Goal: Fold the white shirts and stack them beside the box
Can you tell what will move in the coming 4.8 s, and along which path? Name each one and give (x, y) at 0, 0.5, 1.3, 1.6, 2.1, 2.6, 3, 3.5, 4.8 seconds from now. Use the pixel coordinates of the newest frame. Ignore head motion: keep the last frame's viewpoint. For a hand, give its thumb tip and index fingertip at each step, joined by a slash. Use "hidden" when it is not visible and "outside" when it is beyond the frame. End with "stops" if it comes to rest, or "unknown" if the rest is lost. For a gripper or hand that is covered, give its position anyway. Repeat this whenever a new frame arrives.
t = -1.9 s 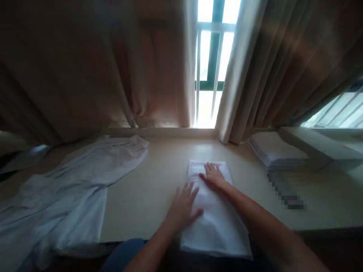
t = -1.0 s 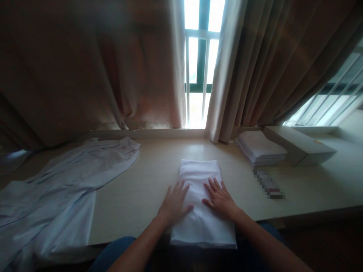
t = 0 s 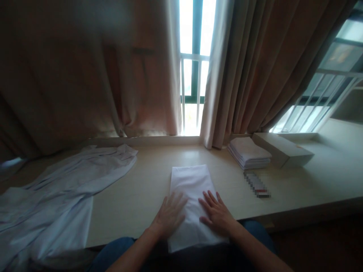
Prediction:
left hand: (183, 214)/(187, 200) (183, 215)/(187, 199) (202, 254)/(207, 226) (194, 238)/(203, 224) (193, 238)/(201, 229) (179, 234)/(189, 217) (166, 241)/(181, 225) (168, 228)/(178, 218) (168, 225)/(180, 206)
right hand: (201, 220)/(200, 199) (227, 231)/(212, 214) (224, 240)/(212, 224) (223, 241)/(211, 227) (217, 244)/(208, 231) (216, 239)/(208, 234) (220, 244)/(209, 232) (226, 240)/(213, 215) (215, 208)/(215, 213)

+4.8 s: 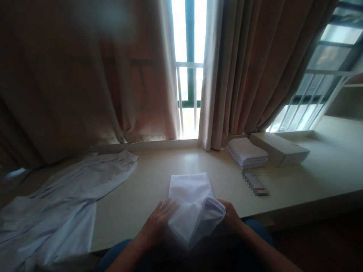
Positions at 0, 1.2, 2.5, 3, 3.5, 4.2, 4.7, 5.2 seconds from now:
folded white shirt: (194, 209) (195, 222) (195, 204) stops
left hand: (170, 227)/(180, 207) (173, 234)/(185, 224) (179, 207)/(180, 207) (176, 197)/(179, 201) (180, 203)/(183, 204) (178, 200)/(180, 195) (181, 204)/(183, 198) (180, 197)/(184, 193)
right hand: (215, 208)/(214, 212) (220, 238)/(210, 228) (218, 191)/(210, 190) (211, 197)/(208, 193) (216, 181)/(210, 183) (214, 178)/(207, 187) stops

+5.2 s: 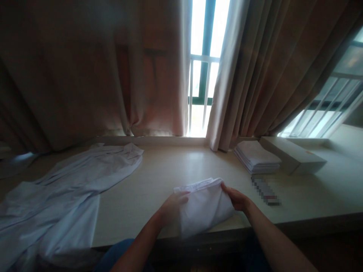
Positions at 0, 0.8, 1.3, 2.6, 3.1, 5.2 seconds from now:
left hand: (190, 199)/(192, 195) (187, 188)/(187, 188) (192, 223)/(192, 203) (209, 229)/(216, 214) (202, 227)/(216, 219) unknown
right hand: (222, 184)/(215, 192) (217, 183)/(214, 190) (230, 183)/(220, 188) (237, 205)/(234, 204) (240, 209)/(243, 213) unknown

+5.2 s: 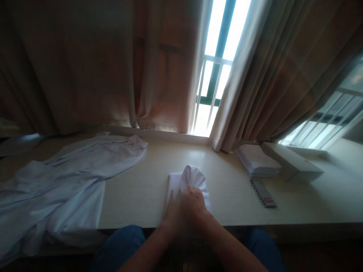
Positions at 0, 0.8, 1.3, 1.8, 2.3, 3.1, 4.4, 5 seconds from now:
folded white shirt: hidden (184, 193) (185, 194) (183, 197) (185, 197) (187, 199) (188, 203) (183, 204)

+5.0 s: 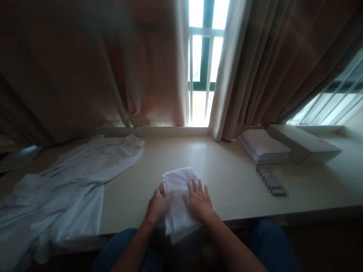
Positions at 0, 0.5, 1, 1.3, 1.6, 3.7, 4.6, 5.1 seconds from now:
folded white shirt: (183, 202) (182, 201) (197, 204) (196, 202) (196, 207) (198, 184) (208, 186) (209, 185)
left hand: (171, 191)/(164, 193) (172, 218)/(171, 223) (184, 202)/(184, 197) (179, 193)/(176, 191) (181, 199)/(178, 200) (184, 189)/(184, 188) (195, 195)/(195, 192) (183, 196)/(180, 187)
right hand: (183, 195)/(188, 182) (183, 197)/(188, 184) (200, 189)/(203, 189) (199, 171)/(202, 165) (187, 166)/(191, 168) (192, 211)/(192, 208) (196, 204)/(195, 188) (234, 175)/(231, 173)

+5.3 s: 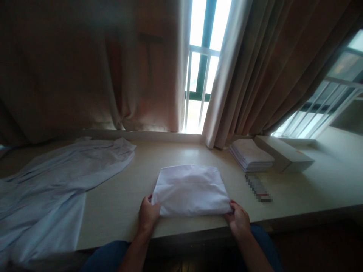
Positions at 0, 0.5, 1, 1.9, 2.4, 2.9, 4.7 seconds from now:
folded white shirt: (191, 191) (193, 197) (192, 198) (194, 197) (194, 197) (196, 185) (188, 195)
left hand: (159, 201)/(152, 195) (166, 199)/(158, 187) (193, 181)/(191, 172) (187, 196)/(180, 184) (187, 198)/(181, 187) (189, 199)/(192, 185) (134, 220)/(137, 216)
right hand: (231, 201)/(232, 199) (226, 197)/(228, 196) (197, 179)/(199, 171) (222, 181)/(222, 178) (219, 177)/(222, 177) (221, 172)/(221, 174) (234, 202)/(235, 200)

